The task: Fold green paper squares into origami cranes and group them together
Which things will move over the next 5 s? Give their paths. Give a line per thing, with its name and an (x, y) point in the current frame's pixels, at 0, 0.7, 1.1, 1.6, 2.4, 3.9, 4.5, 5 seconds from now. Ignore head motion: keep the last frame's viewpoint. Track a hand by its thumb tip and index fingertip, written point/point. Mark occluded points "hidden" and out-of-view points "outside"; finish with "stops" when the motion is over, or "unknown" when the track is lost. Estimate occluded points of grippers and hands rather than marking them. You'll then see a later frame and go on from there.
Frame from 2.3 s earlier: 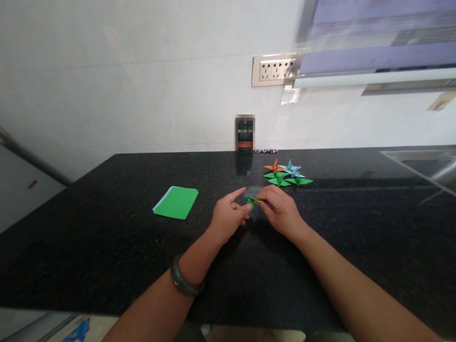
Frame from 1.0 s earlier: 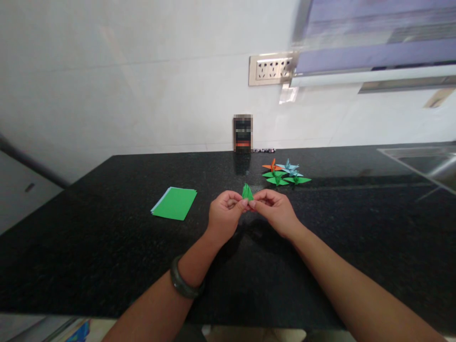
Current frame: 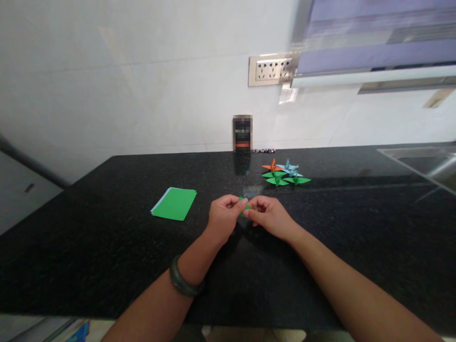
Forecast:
right hand: (242, 214)/(250, 215) (246, 205)/(251, 215) (251, 199)/(248, 206) (247, 206)/(247, 209) (253, 201)/(253, 206) (256, 204)/(251, 207) (251, 205)/(260, 215) (251, 209)/(257, 217)

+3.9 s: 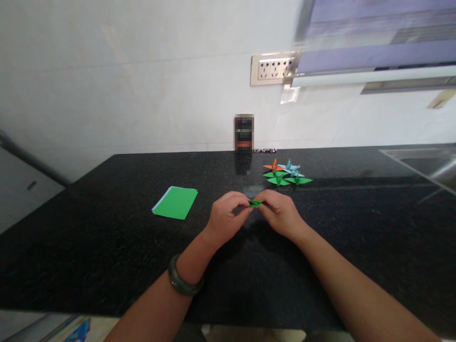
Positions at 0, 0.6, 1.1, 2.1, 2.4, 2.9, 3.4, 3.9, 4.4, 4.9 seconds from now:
green origami crane: (254, 202) (251, 198) (249, 199) (250, 197) (249, 198) (251, 200) (248, 200) (248, 200) (249, 202) (247, 193)
left hand: (251, 207)/(250, 208) (251, 203)/(252, 210) (252, 202)/(251, 207) (256, 206)/(252, 214) (252, 206)/(249, 217) (252, 209)/(249, 218) (252, 207)/(250, 212) (250, 202)/(249, 212) (251, 202)/(248, 217) (255, 203)/(257, 199)
right hand: (257, 204)/(252, 206) (253, 205)/(261, 214) (252, 208)/(258, 216) (254, 202)/(255, 202) (255, 200)/(253, 197) (254, 203)/(256, 204) (253, 210)/(248, 212) (254, 210)/(249, 212) (251, 203)/(255, 209) (252, 204)/(246, 203)

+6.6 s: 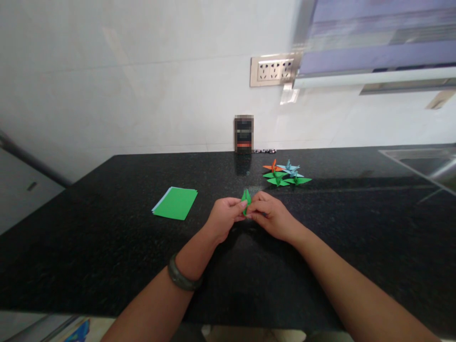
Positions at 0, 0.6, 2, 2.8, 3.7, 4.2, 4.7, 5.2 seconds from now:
green origami crane: (247, 200) (248, 200) (251, 199) (249, 200) (247, 205) (251, 211) (246, 213) (244, 214)
right hand: (250, 212)/(249, 217) (250, 203)/(251, 206) (253, 200)/(255, 203) (252, 199)/(252, 201) (252, 202)/(253, 200) (255, 203)/(255, 201) (254, 205)/(251, 207) (254, 207)/(251, 210)

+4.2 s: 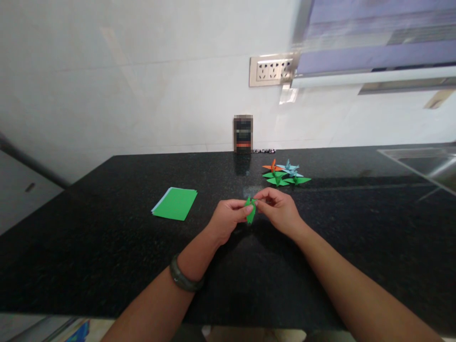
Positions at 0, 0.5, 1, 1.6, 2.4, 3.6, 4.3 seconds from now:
green origami crane: (251, 210) (247, 213) (245, 213) (244, 212) (243, 210) (249, 202) (248, 198)
left hand: (255, 207)/(256, 208) (252, 202)/(252, 207) (251, 202)/(249, 207) (250, 201)/(247, 205) (248, 199)/(246, 203) (249, 199)/(249, 202) (249, 199)/(247, 197)
right hand: (255, 202)/(255, 200) (254, 204)/(251, 206) (254, 206)/(251, 210) (253, 204)/(252, 207) (257, 198)/(253, 204) (259, 191)/(255, 198) (250, 202)/(252, 202)

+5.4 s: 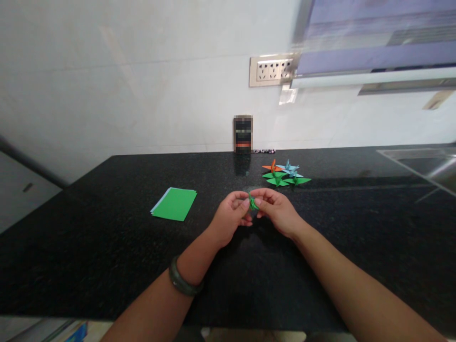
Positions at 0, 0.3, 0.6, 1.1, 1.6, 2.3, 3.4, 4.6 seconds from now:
right hand: (253, 201)/(250, 196) (255, 201)/(254, 199) (254, 206)/(258, 207) (255, 203)/(258, 208) (255, 201)/(257, 206) stops

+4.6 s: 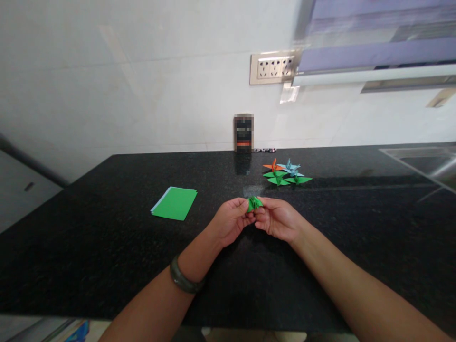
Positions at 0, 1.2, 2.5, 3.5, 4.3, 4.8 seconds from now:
green origami crane: (254, 203) (255, 201) (257, 201) (253, 194) stops
right hand: (254, 198)/(257, 204) (257, 199)/(255, 201) (251, 201)/(258, 208) (259, 194)/(266, 203) stops

